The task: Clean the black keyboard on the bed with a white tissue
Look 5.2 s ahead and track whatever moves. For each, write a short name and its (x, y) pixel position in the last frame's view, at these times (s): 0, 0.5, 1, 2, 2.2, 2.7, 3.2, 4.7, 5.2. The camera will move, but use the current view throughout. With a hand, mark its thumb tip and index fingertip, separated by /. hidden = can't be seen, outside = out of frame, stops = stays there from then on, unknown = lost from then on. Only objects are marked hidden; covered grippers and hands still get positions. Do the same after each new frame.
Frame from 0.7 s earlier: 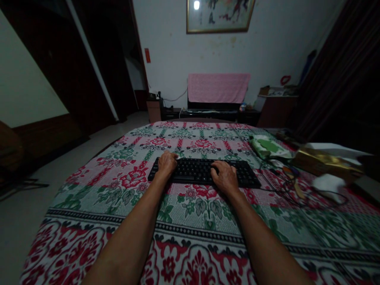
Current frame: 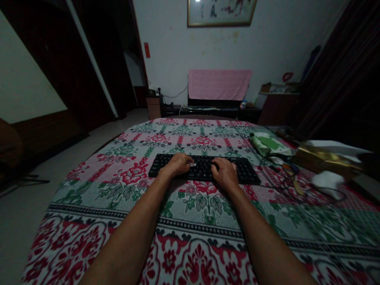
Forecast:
white tissue: (192, 165) (193, 169) (189, 170) (179, 171) (187, 171) (177, 163) (169, 158) (188, 164) (197, 161)
black keyboard: (204, 169) (204, 169) (204, 169) (204, 169) (204, 169) (204, 169) (205, 169) (213, 167) (211, 167)
left hand: (187, 166)/(193, 164) (186, 167)/(195, 168) (183, 169)/(191, 171) (176, 171)/(180, 171) (182, 170)/(189, 172) (173, 164)/(176, 163) (164, 162)/(168, 159) (183, 165)/(188, 164) (195, 164)/(199, 153)
right hand: (214, 166)/(211, 163) (214, 166)/(211, 163) (213, 166)/(211, 163) (213, 165)/(211, 163) (213, 166)/(211, 163) (205, 166)/(205, 163) (200, 180)/(198, 167) (202, 174)/(204, 164) (198, 166)/(195, 160)

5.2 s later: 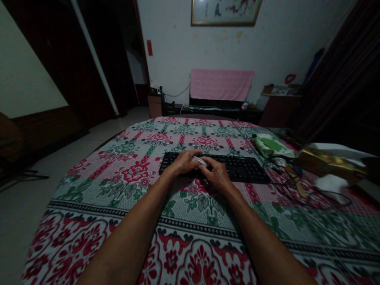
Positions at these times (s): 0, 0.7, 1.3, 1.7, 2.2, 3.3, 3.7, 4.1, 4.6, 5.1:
white tissue: (200, 161) (193, 169) (192, 172) (185, 170) (197, 166) (190, 164) (192, 162) (193, 162) (190, 159) (193, 155)
left hand: (198, 163)/(202, 153) (175, 158)/(178, 153) (174, 158)/(179, 154) (174, 158)/(178, 154) (174, 158)/(179, 155) (175, 158)/(180, 154) (189, 162)/(191, 161) (177, 156)/(182, 151) stops
right hand: (201, 166)/(198, 159) (200, 170)/(196, 167) (198, 170)/(194, 169) (192, 170)/(186, 167) (204, 167)/(201, 165) (197, 165)/(193, 162) (197, 163)/(194, 162) (198, 162)/(195, 161) (195, 158)/(193, 156) (198, 156)/(195, 153)

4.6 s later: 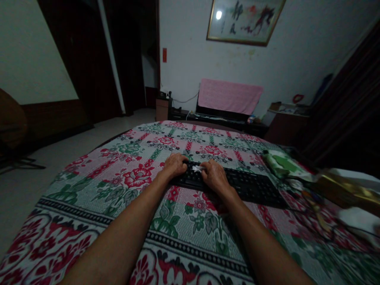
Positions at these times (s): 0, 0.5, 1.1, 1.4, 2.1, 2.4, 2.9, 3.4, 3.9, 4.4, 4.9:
white tissue: (198, 169) (201, 165) (200, 162) (192, 163) (189, 164) (188, 166) (190, 166) (190, 170) (188, 172) stops
left hand: (183, 165)/(187, 161) (183, 163)/(187, 160) (182, 163)/(186, 160) (183, 163)/(187, 161) (182, 162)/(187, 161) (182, 163)/(187, 160) (177, 162)/(185, 160) stops
right hand: (204, 169)/(201, 166) (206, 167)/(203, 163) (203, 163)/(199, 160) (200, 164)/(195, 162) (196, 164)/(191, 162) (195, 166)/(190, 165) (196, 167)/(192, 164) (196, 169)/(193, 167) (195, 172)/(191, 169) (196, 173)/(193, 171) (194, 174)/(191, 172)

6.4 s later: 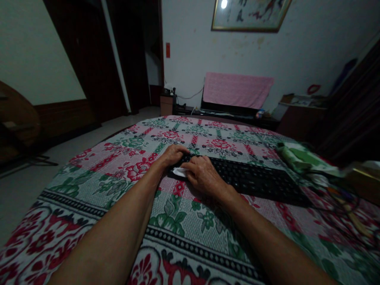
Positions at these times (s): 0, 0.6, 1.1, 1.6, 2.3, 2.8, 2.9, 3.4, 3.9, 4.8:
white tissue: (180, 172) (199, 159) (196, 152) (199, 156) (190, 153) (182, 149) (185, 150) (184, 151) stops
left hand: (181, 155)/(190, 154) (195, 154)/(195, 155) (190, 152)/(190, 151) (191, 153)/(197, 151) (187, 152)/(190, 151) (178, 149)/(182, 146) (180, 150)/(185, 147) (176, 150)/(182, 148) stops
right hand: (187, 171)/(182, 170) (202, 160)/(200, 156) (213, 160)/(211, 153) (210, 161)/(207, 159) (210, 162)/(207, 160) (207, 161)/(207, 161) (205, 160)/(205, 161) stops

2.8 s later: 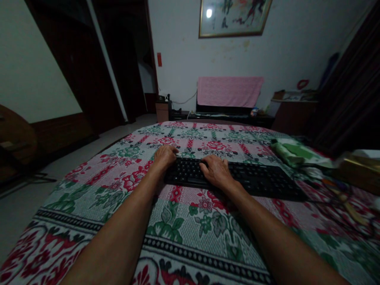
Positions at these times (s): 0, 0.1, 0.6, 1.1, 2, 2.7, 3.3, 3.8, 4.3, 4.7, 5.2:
white tissue: (178, 154) (180, 155) (179, 156) (175, 157) (178, 156) (183, 160) (184, 160) (188, 163) (182, 162) stops
left hand: (173, 155)/(178, 151) (175, 155)/(181, 152) (172, 155)/(178, 153) (169, 156)/(176, 154) (172, 156)/(178, 154) (176, 160)/(182, 158) (182, 158)/(181, 159) (186, 161)/(185, 163) (181, 160)/(180, 162) (184, 161)/(184, 164) (182, 161)/(180, 164)
right hand: (202, 164)/(202, 164) (200, 164)/(201, 164) (199, 165)/(199, 165) (199, 165)/(199, 164) (199, 165)/(199, 164) (199, 169)/(199, 166) (202, 174)/(201, 168) stops

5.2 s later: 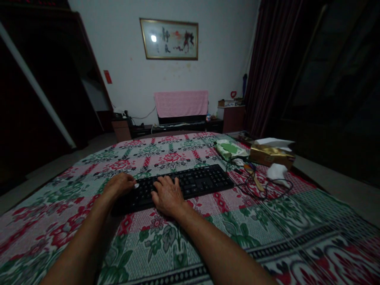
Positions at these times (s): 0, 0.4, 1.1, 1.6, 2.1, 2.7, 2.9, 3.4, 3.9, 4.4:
left hand: (134, 184)/(134, 187) (134, 184)/(134, 186) (128, 186)/(130, 187) (127, 186)/(128, 188) (125, 188)/(129, 187) (138, 182)/(139, 183) (136, 183)/(141, 181) (128, 184)/(136, 181) (127, 184)/(137, 182) (123, 184)/(132, 180)
right hand: (153, 192)/(154, 188) (152, 192)/(155, 188) (153, 192)/(154, 188) (152, 192)/(154, 188) (152, 192)/(154, 187) (145, 202)/(147, 191) (145, 204)/(147, 191) (146, 204)/(146, 192) (147, 208)/(146, 196) (147, 208)/(145, 196)

